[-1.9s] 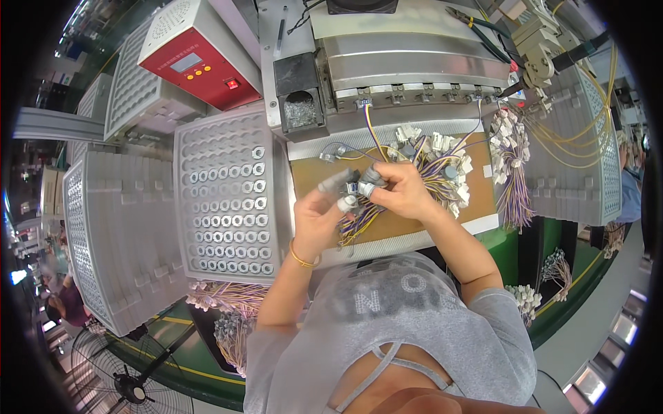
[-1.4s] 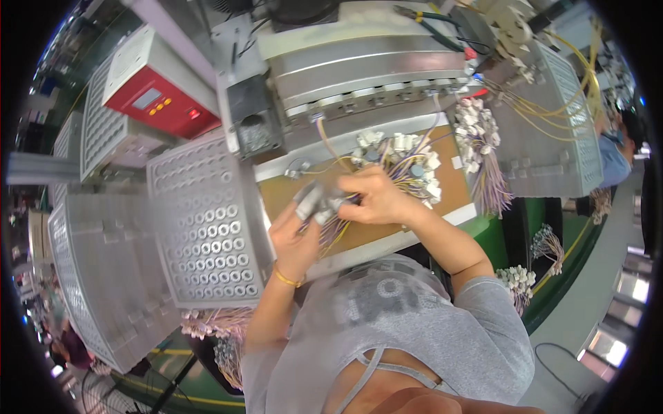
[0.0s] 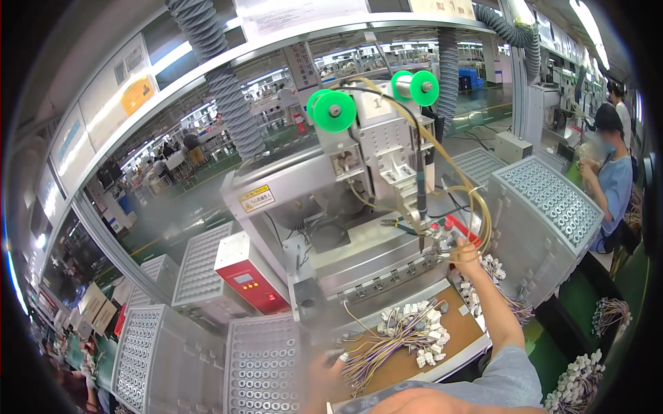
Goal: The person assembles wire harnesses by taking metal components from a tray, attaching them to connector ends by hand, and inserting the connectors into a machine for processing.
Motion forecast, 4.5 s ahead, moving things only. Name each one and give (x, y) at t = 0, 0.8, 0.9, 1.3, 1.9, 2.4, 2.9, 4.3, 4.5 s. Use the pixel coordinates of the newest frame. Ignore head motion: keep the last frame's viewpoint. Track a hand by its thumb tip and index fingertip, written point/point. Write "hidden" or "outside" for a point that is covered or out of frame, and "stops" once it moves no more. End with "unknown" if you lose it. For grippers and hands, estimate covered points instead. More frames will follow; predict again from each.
wire harness with connector: (347, 354) (351, 361) (350, 365) (363, 356) (360, 346) (355, 348) (354, 343) (355, 343) (359, 340)
left hand: (344, 358)/(341, 352) (349, 363)/(346, 355) (351, 364)/(348, 357) (350, 362)/(347, 357) (350, 354)/(347, 346) (344, 356)/(338, 349) (346, 353)/(341, 340) (347, 348)/(349, 340) (351, 347)/(355, 337)
right hand: (456, 249)/(459, 244) (456, 265)/(457, 259) (429, 302)/(426, 293) (365, 361)/(360, 350) (362, 351)/(360, 345) (355, 351)/(354, 345) (359, 345)/(359, 342) (362, 347)/(360, 346) (366, 343)/(360, 342)

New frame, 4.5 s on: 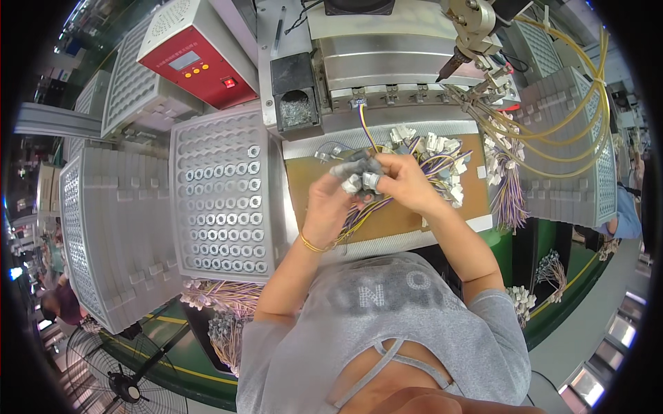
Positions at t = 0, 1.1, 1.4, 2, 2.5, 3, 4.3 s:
bundle of purple and yellow wire harnesses: (423, 174) (396, 183) (419, 171) (419, 171) (419, 171) (419, 171) (394, 182)
wire harness with connector: (370, 178) (395, 131) (393, 121) stops
wire harness with connector: hidden hidden (348, 182) (371, 175) (370, 178) (373, 185) (421, 129)
small round metal component: (359, 177) (394, 100) stops
small round metal component: (253, 151) (253, 151) (253, 151) (248, 152) (349, 178) (363, 184) (420, 104)
left hand: (353, 184)/(360, 167) (336, 194)/(340, 180) (327, 185)/(330, 171) (261, 157)/(254, 149) (350, 190)/(345, 164) (358, 192)/(357, 171) (330, 196)/(335, 186)
right hand: (373, 180)/(364, 175) (405, 113)/(404, 124) (362, 182)/(371, 179) (370, 177)/(371, 175) (367, 179)/(370, 181) (372, 191)/(378, 185) (431, 117)/(423, 118)

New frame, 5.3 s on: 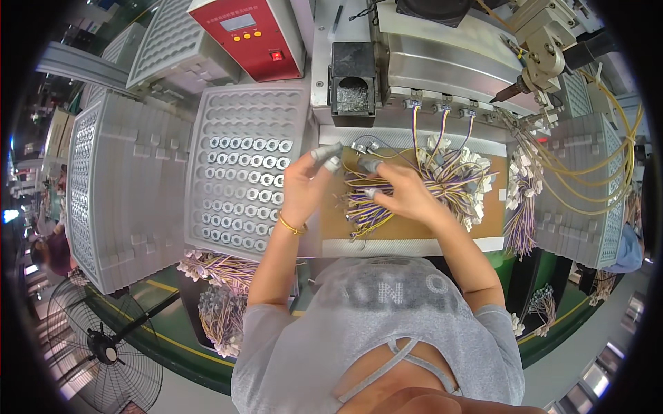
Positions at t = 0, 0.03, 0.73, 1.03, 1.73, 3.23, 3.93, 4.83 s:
wire harness with connector: hidden hidden (407, 188) (420, 194) (415, 188) (440, 197) (441, 200) (480, 160)
small round metal component: (214, 143) (214, 143) (214, 143) (216, 142) (395, 182) (423, 192) (427, 198) (488, 141)
left hand: (335, 164)/(336, 147) (334, 164)/(335, 148) (297, 154)/(293, 142) (216, 143)/(200, 143) (383, 193)/(383, 164) (399, 200)/(409, 174) (404, 204)/(410, 178) (408, 199)/(416, 190)
right hand: (379, 188)/(374, 169) (375, 187)/(371, 168) (404, 193)/(403, 186) (419, 193)/(417, 188) (404, 190)/(408, 190) (428, 198)/(434, 197) (426, 203)/(438, 200) (491, 138)/(492, 139)

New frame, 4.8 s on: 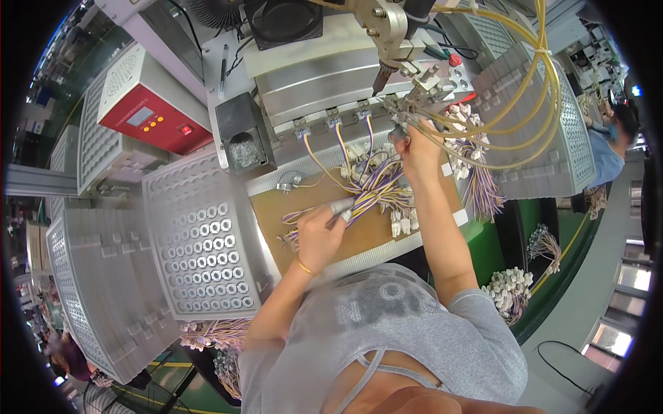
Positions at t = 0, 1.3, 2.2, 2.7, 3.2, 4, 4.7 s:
bundle of purple and yellow wire harnesses: (365, 199) (346, 203) (362, 190) stops
wire harness with connector: (400, 150) (396, 123) stops
wire harness with connector: hidden hidden (331, 210) (336, 220) (336, 214) (344, 216) (329, 220)
small round metal component: (397, 129) (393, 105) stops
small round metal component: hidden hidden (284, 216) (319, 218) (316, 215) (327, 218) (317, 222)
left hand: (345, 215)/(349, 205) (293, 230)/(295, 219) (284, 221)/(275, 200) (310, 222)/(310, 210) (316, 226)/(309, 199) (321, 224)/(315, 205) (343, 222)/(339, 209)
right hand: (407, 122)/(408, 122) (390, 178)/(391, 166) (325, 212)/(322, 209) (332, 218)/(329, 213) (337, 218)/(332, 209) (336, 220)/(342, 215) (318, 232)/(317, 219)

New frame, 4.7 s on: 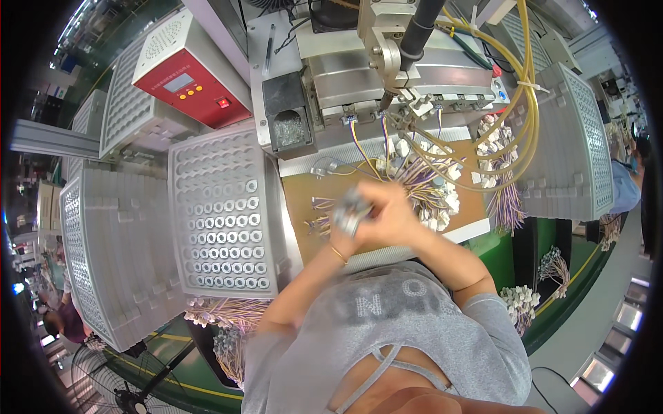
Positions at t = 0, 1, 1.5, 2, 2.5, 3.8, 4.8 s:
bundle of purple and yellow wire harnesses: (409, 184) (403, 190) (398, 193) stops
wire harness with connector: (363, 210) (463, 145) (468, 131) hidden hidden hidden hidden
wire harness with connector: hidden hidden hidden (347, 220) (363, 204) (367, 207) hidden
small round metal component: (350, 210) (466, 120) (465, 111) hidden hidden hidden hidden
small round metal component: hidden hidden hidden hidden (204, 190) (350, 204) hidden
left hand: (373, 215)/(371, 201) (367, 211)/(373, 199) (330, 218)/(335, 207) (315, 223)/(317, 210) (209, 193)/(197, 185) (342, 203)/(347, 188) (358, 188)/(358, 174)
right hand: (355, 219)/(355, 207) (473, 127)/(467, 123) (475, 139)/(476, 135) (351, 224)/(347, 212) (363, 207)/(362, 203) (360, 204)/(362, 202) (490, 130)/(485, 138)

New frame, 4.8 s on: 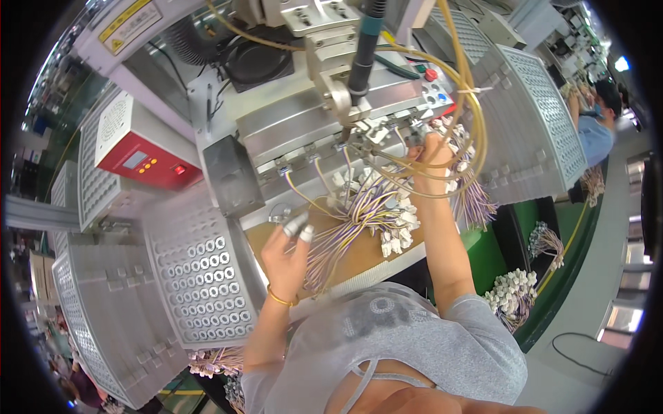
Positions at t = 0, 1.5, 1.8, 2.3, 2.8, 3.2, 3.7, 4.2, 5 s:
wire harness with connector: hidden (297, 223) (299, 223) (315, 200) (309, 190) (297, 188) stops
wire harness with connector: hidden hidden hidden hidden hidden (302, 244) (306, 240) (312, 234) (320, 237)
wire harness with connector: (301, 195) hidden (266, 220) (284, 218) stops
small round metal component: hidden (280, 228) (282, 229) (292, 177) (286, 170) stops
small round metal component: hidden hidden hidden hidden (186, 255) (186, 255) (191, 253) (272, 246) (294, 242)
left hand: (308, 230)/(305, 217) (287, 236)/(269, 217) (288, 231)/(270, 215) (247, 232)/(248, 219) (280, 245)/(277, 232) (282, 252)/(275, 241) (191, 257)/(178, 261) (280, 248)/(271, 228) (301, 246)/(296, 229)
right hand: (430, 135)/(427, 145) (296, 224)/(290, 222) (297, 226)/(293, 227) (312, 182)/(319, 187) (307, 174)/(305, 174) (306, 244)/(299, 237) (311, 243)/(318, 237) (311, 237)/(312, 233) (315, 244)/(315, 238)

